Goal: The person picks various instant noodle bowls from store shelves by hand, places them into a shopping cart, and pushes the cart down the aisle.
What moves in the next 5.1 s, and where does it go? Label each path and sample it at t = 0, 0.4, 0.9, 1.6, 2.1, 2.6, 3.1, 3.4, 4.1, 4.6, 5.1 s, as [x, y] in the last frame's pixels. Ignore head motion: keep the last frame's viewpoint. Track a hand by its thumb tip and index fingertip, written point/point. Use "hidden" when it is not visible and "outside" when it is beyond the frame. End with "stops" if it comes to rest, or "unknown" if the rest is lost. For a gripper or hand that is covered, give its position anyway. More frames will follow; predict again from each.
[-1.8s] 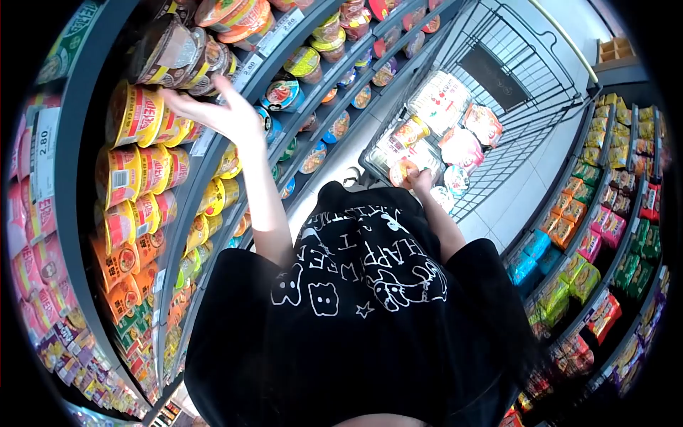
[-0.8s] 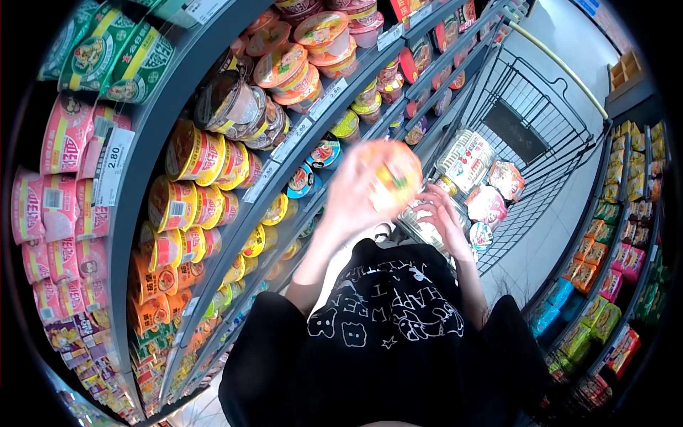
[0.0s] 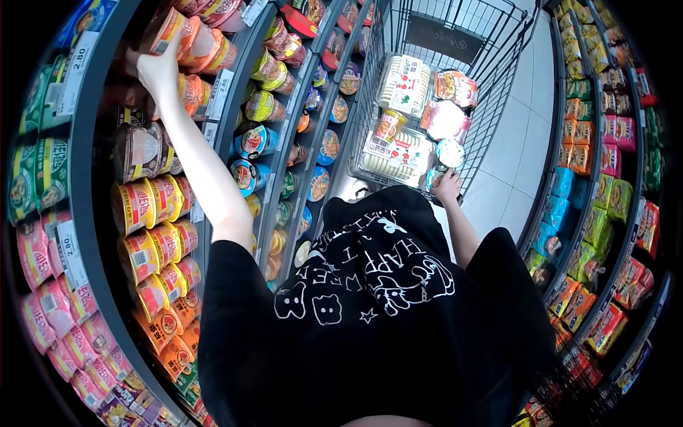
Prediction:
peach-orange noodle bowl: [168, 32] [162, 45] [162, 45] hidden hidden hidden hidden hidden hidden hidden hidden
small noodle cup with yellow lid: [390, 125] [390, 125] [390, 125] [382, 132] [356, 169] [258, 128] [261, 109] stops
small noodle cup with yellow lid: hidden hidden hidden hidden hidden hidden hidden hidden hidden [287, 23] [423, 118]
left hand: [181, 30]/[134, 44] [283, 108]/[253, 86] [337, 190]/[333, 168] [328, 197]/[317, 178] [356, 190]/[330, 146] [281, 136]/[243, 136] [262, 101]/[263, 97] [266, 100]/[258, 99] [293, 177]/[284, 167] [278, 202]/[266, 192] [291, 188]/[280, 176]
right hand: [431, 189]/[451, 168] [426, 190]/[448, 165] [394, 134]/[411, 111] [375, 140]/[389, 123] [352, 182]/[359, 148] [356, 165]/[367, 125] [377, 160]/[389, 132] [377, 159]/[391, 131] [285, 39]/[275, 18] [274, 41]/[281, 19] [404, 130]/[438, 104]

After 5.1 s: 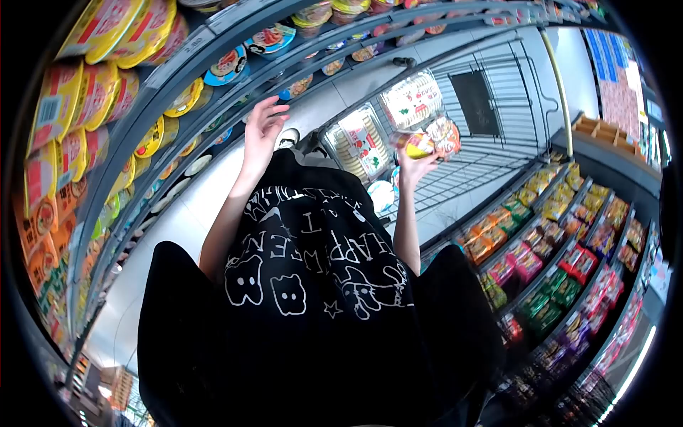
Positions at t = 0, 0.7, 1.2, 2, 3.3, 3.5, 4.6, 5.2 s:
small noodle cup with yellow lid: [414, 144] [376, 164] hidden hidden [378, 167] stops
yellow tomato noodle bowl: [185, 98] [185, 98] [185, 98] [166, 96] [288, 147] [342, 170] [378, 123] [377, 126]
left hand: [281, 121]/[279, 99] [308, 134]/[311, 109] [214, 95]/[179, 83] [143, 90]/[161, 72] [265, 151]/[249, 116] [346, 168]/[355, 139] [302, 167]/[308, 143] [250, 136]/[249, 116]
right hand: [401, 145]/[442, 152] [357, 169]/[396, 165] [371, 155]/[398, 148] [369, 152]/[397, 143] [318, 195]/[332, 131] [370, 182]/[364, 153] [383, 125]/[383, 131] [379, 139]/[383, 144]

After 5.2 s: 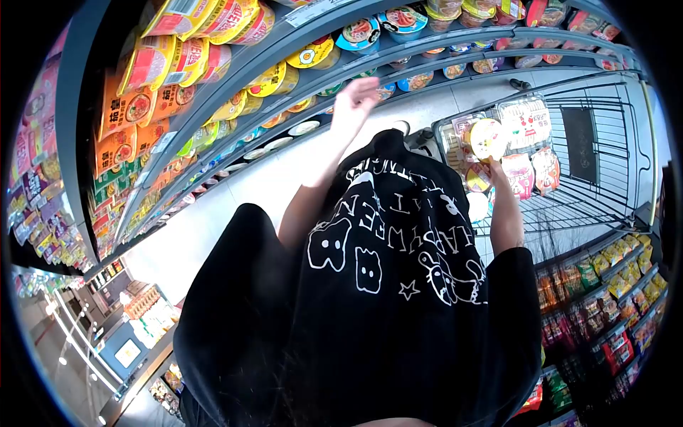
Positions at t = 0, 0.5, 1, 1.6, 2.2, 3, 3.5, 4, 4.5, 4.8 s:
large orange tomato noodle bowl: [126, 109] [126, 109] [126, 109] [124, 114] [175, 140] [462, 150] [434, 156] [421, 141] [387, 110] [391, 103]
left hand: [374, 99]/[377, 81] [216, 75]/[197, 71] [132, 86]/[107, 121] [135, 83]/[98, 153] [209, 129]/[169, 152] [452, 174]/[445, 102] [401, 165]/[422, 113] [405, 122]/[433, 87] [360, 77]/[384, 75] [360, 74]/[383, 71]
right hand: [487, 152]/[489, 159] [490, 152]/[504, 161] [483, 157]/[495, 162] [479, 156]/[492, 161] [484, 145]/[500, 145] [514, 188]/[485, 151] [461, 200]/[486, 146] [448, 200]/[496, 138] [463, 173]/[495, 165] [480, 182]/[506, 174]

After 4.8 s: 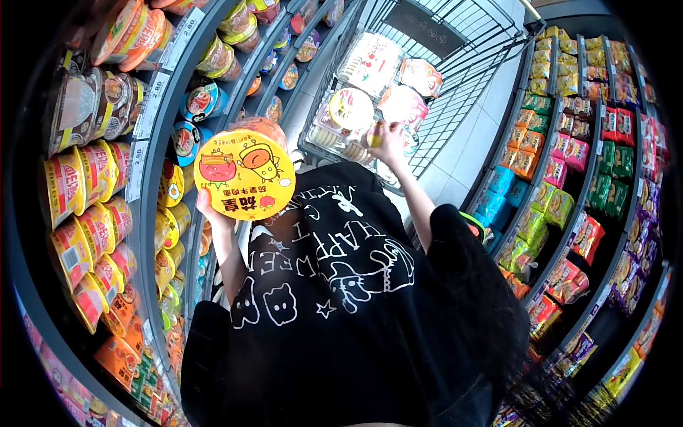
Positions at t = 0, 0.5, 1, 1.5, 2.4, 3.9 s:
small noodle cup with yellow lid: [377, 136] [415, 122] [418, 125] [418, 125] [418, 125] hidden
large orange tomato noodle bowl: [245, 172] [261, 166] [277, 161] [334, 115] [354, 110] [354, 110]
wire shopping cart: [411, 75] [411, 75] [411, 75] [411, 75] [411, 75] [375, 184]
left hand: [196, 190]/[213, 164] [214, 181]/[235, 155] [231, 171]/[247, 149] [274, 155]/[273, 135] [264, 178]/[260, 161] [308, 332]/[296, 326]
right hand: [370, 148]/[383, 121] [405, 135]/[419, 110] [365, 137]/[379, 115] [359, 118]/[349, 109] [379, 108]/[382, 110] [319, 238]/[320, 196]

